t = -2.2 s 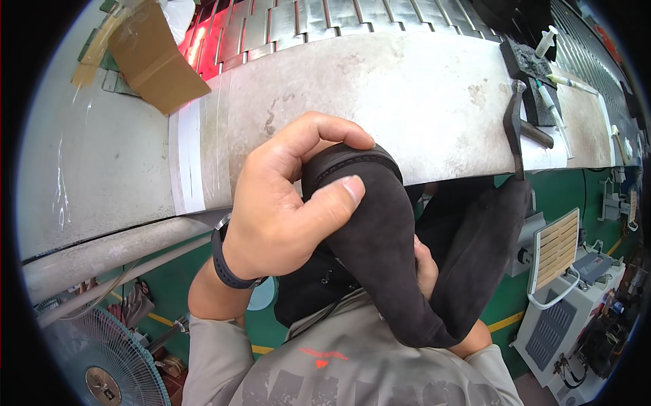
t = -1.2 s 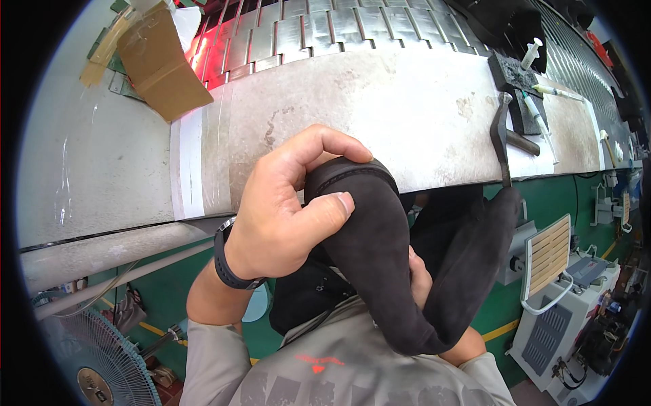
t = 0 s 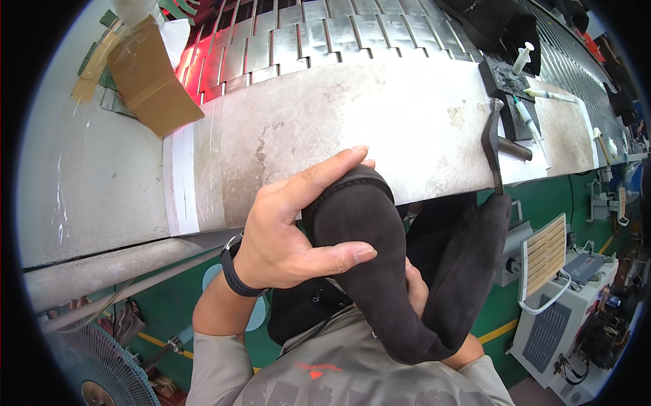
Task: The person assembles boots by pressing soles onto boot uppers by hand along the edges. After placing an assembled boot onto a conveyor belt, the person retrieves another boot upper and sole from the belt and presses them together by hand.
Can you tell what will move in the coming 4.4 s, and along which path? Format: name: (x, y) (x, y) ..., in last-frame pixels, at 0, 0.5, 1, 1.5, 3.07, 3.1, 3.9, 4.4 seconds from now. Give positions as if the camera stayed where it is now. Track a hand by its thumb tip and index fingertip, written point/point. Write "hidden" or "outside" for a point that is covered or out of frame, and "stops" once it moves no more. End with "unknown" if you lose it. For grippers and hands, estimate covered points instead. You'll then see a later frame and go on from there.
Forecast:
tall black suede boot with sole: (390, 294) (412, 287) (403, 3) outside outside outside outside (578, 131)
left hand: (365, 250)/(358, 146) (412, 194)/outside (319, 78)/(319, 78) (341, 115)/(334, 105) (341, 115)/(334, 109) (341, 116)/(334, 109) (337, 110)/(332, 104) (340, 154)/(333, 129)
right hand: (403, 255)/(369, 246) (424, 268)/(355, 248) outside outside outside outside outside (586, 106)/(469, 43)

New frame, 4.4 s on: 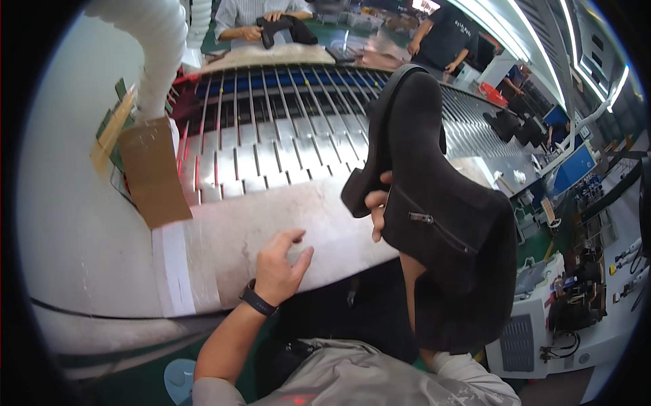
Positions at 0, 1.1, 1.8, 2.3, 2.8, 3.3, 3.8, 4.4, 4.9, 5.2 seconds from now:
tall black suede boot with sole: (442, 203) (392, 323) (388, 321) (386, 324) (394, 312) (391, 312) (393, 316) (387, 287) (347, 218) (347, 212)
left hand: (308, 249)/(303, 232) (358, 289)/(358, 268) (366, 286)/(363, 269) (365, 289)/(355, 275) (382, 301)/(365, 255) (367, 293)/(360, 265) (368, 292)/(358, 266) (382, 253)/(361, 172) (359, 228)/(337, 158) (357, 219)/(334, 154)
right hand: (450, 186)/(381, 180) (377, 343)/(360, 360) (402, 330)/(366, 352) (407, 337)/(360, 349) (400, 314)/(370, 335) (409, 321)/(365, 334) (399, 319)/(361, 338) (412, 293)/(361, 287) (349, 251)/(363, 240) (366, 180)/(371, 151)

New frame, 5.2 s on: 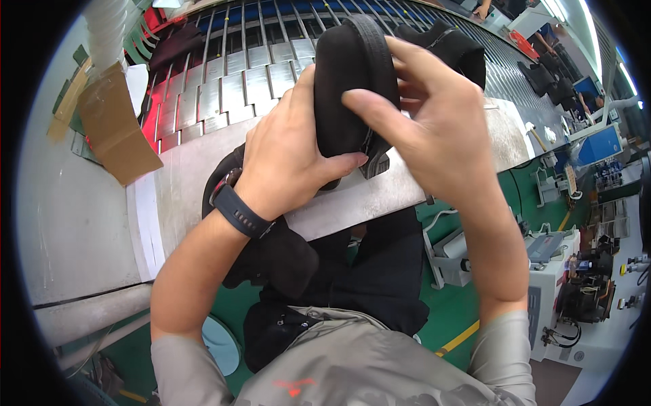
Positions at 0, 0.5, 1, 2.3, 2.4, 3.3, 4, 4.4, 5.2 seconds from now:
tall black suede boot with sole: (336, 142) (330, 125) (320, 146) (301, 161) (306, 160) (345, 126) (279, 212) (278, 190) (267, 163)
left hand: (353, 153)/(318, 61) (348, 140)/(312, 54) (355, 138)/(315, 56) (328, 116)/(308, 65) (332, 123)/(308, 62) (357, 176)/(316, 75) (253, 175)/(250, 127) (262, 162)/(240, 56) (309, 105)/(275, 81)
right hand: (360, 92)/(370, 50) (359, 62)/(361, 61) (351, 99)/(366, 39) (336, 110)/(351, 71) (337, 97)/(352, 65) outside/(301, 19) (340, 252)/(334, 165) (364, 246)/(357, 181) (336, 171)/(325, 145)

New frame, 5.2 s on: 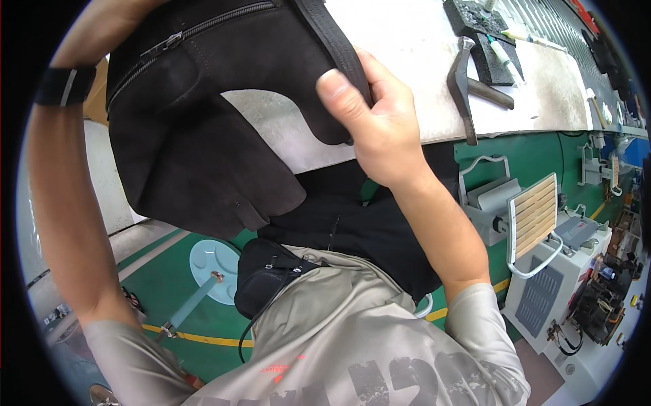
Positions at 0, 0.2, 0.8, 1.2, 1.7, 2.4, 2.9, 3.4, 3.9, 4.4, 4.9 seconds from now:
tall black suede boot with sole: (219, 76) (224, 77) (216, 86) (212, 81) (215, 86) (241, 70) (239, 72) (239, 56) (261, 7) (374, 272) (326, 331)
left hand: outside outside outside outside (187, 0)/(187, 11) outside outside (265, 5)/outside (290, 49)/outside (315, 330)/(271, 79) (298, 329)/(280, 282)
right hand: (318, 77)/(318, 48) (298, 74)/(315, 48) (285, 112)/(331, 42) (301, 130)/(316, 50) (298, 127)/(319, 46) unknown

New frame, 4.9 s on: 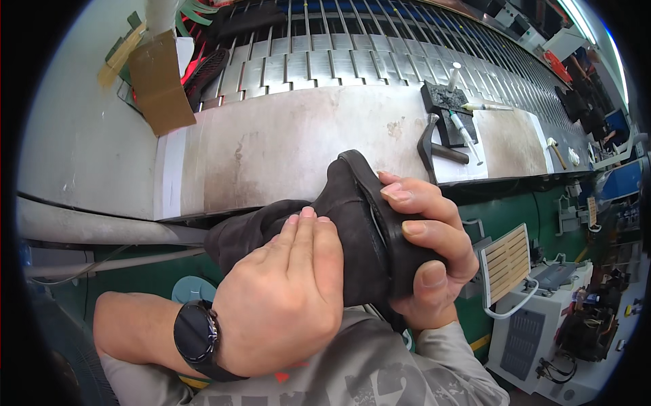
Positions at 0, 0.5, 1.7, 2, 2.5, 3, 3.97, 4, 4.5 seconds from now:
tall black suede boot with sole: (346, 239) (344, 214) (309, 155) (309, 156) (310, 149) (310, 150) (314, 145) (315, 144) (317, 152)
left hand: (318, 267)/(317, 223) (313, 255)/(324, 213) (339, 212)/(309, 167) (338, 215)/(321, 176) (342, 209)/(316, 149) (353, 184)/(337, 123) (363, 180)/(350, 122) (367, 180)/(351, 119) (369, 172)/(353, 116)
right hand: (433, 271)/(410, 215) (415, 281)/(401, 229) (362, 194)/(346, 173) (366, 195)/(350, 175) (378, 175)/(353, 140) (366, 168)/(359, 154) (401, 103)/(374, 89) (416, 83)/(378, 83) (374, 81)/(371, 102)

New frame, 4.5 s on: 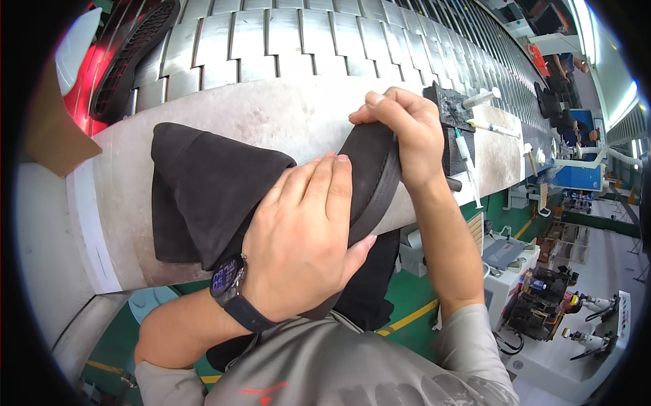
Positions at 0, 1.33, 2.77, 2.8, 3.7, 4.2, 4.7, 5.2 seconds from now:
tall black suede boot with sole: (285, 203) (294, 218) (308, 197) (308, 197) (343, 210) (334, 196) (312, 211) (320, 205)
left hand: (362, 235)/(346, 153) (373, 97)/(330, 107) (321, 271)/(380, 206) (323, 268)/(382, 204) (358, 228)/(407, 213) (379, 238)/(397, 218) (364, 239)/(407, 218) (339, 242)/(373, 212)
right hand: (381, 86)/(367, 113) (454, 118)/(377, 107) (404, 222)/(383, 239) (404, 238)/(382, 257) (479, 274)/(461, 206) (457, 240)/(416, 144) (430, 223)/(394, 188) (419, 228)/(380, 194)

